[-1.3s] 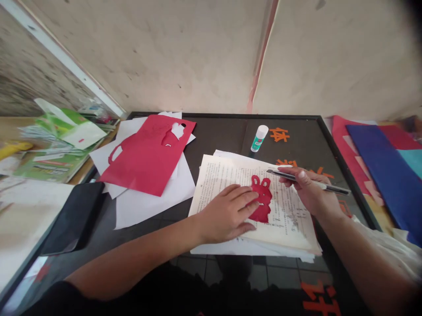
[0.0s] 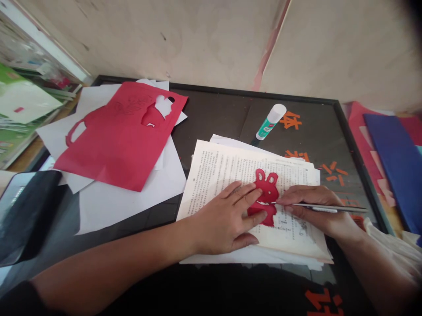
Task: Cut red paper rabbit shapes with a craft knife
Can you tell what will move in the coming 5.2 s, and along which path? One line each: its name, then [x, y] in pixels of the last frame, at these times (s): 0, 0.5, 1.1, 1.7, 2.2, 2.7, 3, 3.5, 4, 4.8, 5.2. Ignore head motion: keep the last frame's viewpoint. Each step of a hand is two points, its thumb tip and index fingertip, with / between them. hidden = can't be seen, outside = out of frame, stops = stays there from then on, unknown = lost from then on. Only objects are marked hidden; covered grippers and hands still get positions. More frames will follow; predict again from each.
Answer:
red paper rabbit cutout: [265, 198] [265, 199] [264, 199] [264, 199] [264, 199] [265, 199] [267, 200] [259, 179] [267, 216] [255, 187] [249, 191]
silver craft knife: [320, 207] [319, 206] [312, 209] [313, 210] [316, 214] [328, 208] [315, 200] [292, 187] [321, 238] [303, 218] [301, 217]
left hand: [258, 241]/[266, 213] [257, 240]/[262, 214] [256, 238]/[255, 215] [256, 238]/[255, 215] [256, 238]/[256, 214] [258, 241]/[259, 214] [265, 201]/[251, 185] [263, 200]/[255, 168] [274, 233]/[248, 168] [249, 207]/[245, 197] [243, 201]/[239, 191]
right hand: [285, 208]/[277, 205] [283, 205]/[276, 198] [278, 209]/[270, 202] [277, 209]/[270, 202] [279, 210]/[270, 205] [289, 203]/[284, 200] [296, 182]/[287, 174] [279, 186]/[280, 170] [283, 222]/[278, 201] [265, 198]/[262, 188] [258, 198]/[257, 188]

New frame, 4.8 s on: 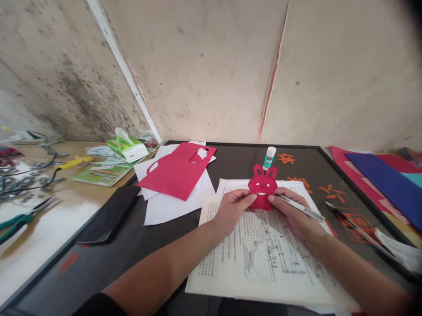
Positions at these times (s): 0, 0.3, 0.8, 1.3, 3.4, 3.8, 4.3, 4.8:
red paper rabbit cutout: [262, 188] [259, 192] [245, 177] [236, 170] [272, 205] [265, 194] [271, 192] [285, 242]
silver craft knife: [299, 207] [300, 210] [331, 267] [300, 204] [328, 201] [308, 200] [312, 196] [376, 231]
stack of printed paper sheets: [262, 244] [262, 244] [262, 244] [265, 240] [270, 260] [270, 260] [270, 260] [277, 268]
left hand: [259, 195]/[258, 197] [256, 192]/[253, 193] [240, 178]/[239, 174] [229, 172]/[228, 168] [267, 200]/[261, 204] [261, 187]/[262, 193] [263, 195]/[260, 183] [292, 314]/[297, 295]
right hand: [271, 195]/[269, 192] [267, 198]/[266, 195] [301, 254]/[296, 238] [281, 214]/[282, 201] [299, 179]/[307, 189] [277, 186]/[292, 192] [280, 184]/[298, 189] [336, 203]/[326, 212]

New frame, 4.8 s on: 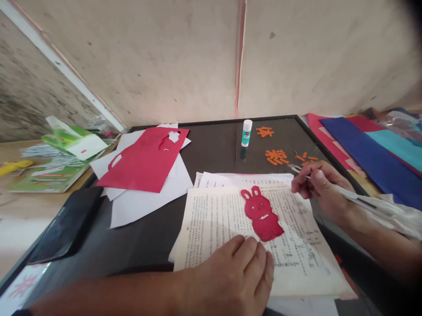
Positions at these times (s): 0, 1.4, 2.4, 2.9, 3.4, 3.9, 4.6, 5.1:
red paper rabbit cutout: [262, 215] [260, 213] [260, 213] [260, 213] [260, 213] [260, 213] [258, 213] [259, 206]
silver craft knife: [343, 192] [297, 207] [297, 208] [299, 211] [299, 209] [301, 209] [302, 210] [295, 201]
left hand: [267, 278]/[272, 261] [284, 308]/[271, 248] [284, 306]/[271, 246] [284, 306]/[271, 247] [283, 303]/[271, 244] [284, 306]/[271, 245] outside/[274, 246] [256, 204]/[245, 195]
right hand: [309, 171]/[300, 180] [271, 217]/[265, 215] [271, 218]/[265, 216] [273, 220]/[266, 218] [273, 219]/[268, 218] [277, 220]/[270, 219] [279, 219]/[274, 219] [278, 192]/[270, 187]

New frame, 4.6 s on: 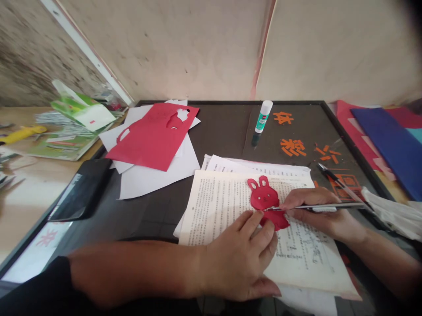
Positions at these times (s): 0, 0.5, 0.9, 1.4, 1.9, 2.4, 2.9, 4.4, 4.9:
red paper rabbit cutout: [266, 204] [269, 199] [273, 201] [278, 190] [287, 182] [287, 183] [289, 180] [290, 180] [293, 177]
silver craft knife: [318, 207] [310, 197] [319, 191] [328, 205] [338, 202] [338, 209] [342, 208] [335, 227] [330, 219]
left hand: [289, 307]/[279, 239] [264, 195]/[254, 184] [275, 199]/[268, 175] [283, 188]/[268, 162] [290, 193]/[284, 192] [289, 189]/[283, 189] [286, 183]/[282, 189] [282, 184]/[280, 188] [292, 194]/[292, 194]
right hand: [289, 213]/[284, 212] [292, 186]/[283, 179] [295, 183]/[293, 170] [288, 199]/[290, 178] [296, 192]/[302, 175] [291, 197]/[303, 177] [303, 192]/[325, 189] [301, 205]/[313, 208] [297, 196]/[316, 190]

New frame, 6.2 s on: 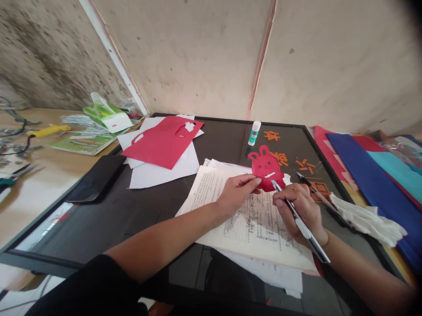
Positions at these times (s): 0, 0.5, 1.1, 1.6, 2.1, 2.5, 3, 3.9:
red paper rabbit cutout: [267, 170] [270, 172] [270, 171] [267, 172] [266, 173] [265, 176] [266, 180] [271, 188]
silver craft knife: [301, 224] [296, 222] [299, 220] [293, 227] [295, 224] [295, 229] [295, 220] [314, 217]
left hand: [263, 179]/[264, 182] [268, 182]/[268, 185] [266, 182]/[266, 184] [266, 185]/[265, 183] [268, 186]/[267, 183] [268, 185]/[266, 184] [273, 195]/[275, 195] [270, 198]/[269, 207]
right hand: [279, 200]/[276, 201] [274, 198]/[272, 201] [277, 195]/[275, 197] [274, 200]/[270, 200] [274, 199]/[270, 199] [274, 202]/[270, 199] [279, 193]/[273, 190] [286, 188]/[284, 187]

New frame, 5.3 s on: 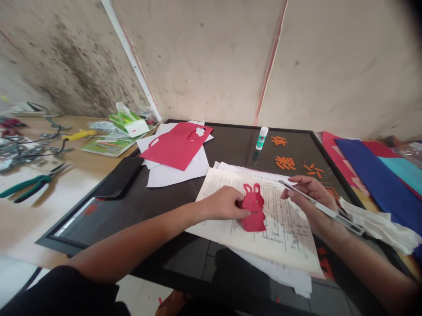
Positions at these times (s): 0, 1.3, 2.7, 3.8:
silver craft knife: [323, 208] [290, 205] stops
left hand: [251, 211]/[240, 211] [248, 250]/[252, 220] stops
right hand: [288, 191]/[287, 185] [264, 213]/[260, 210] stops

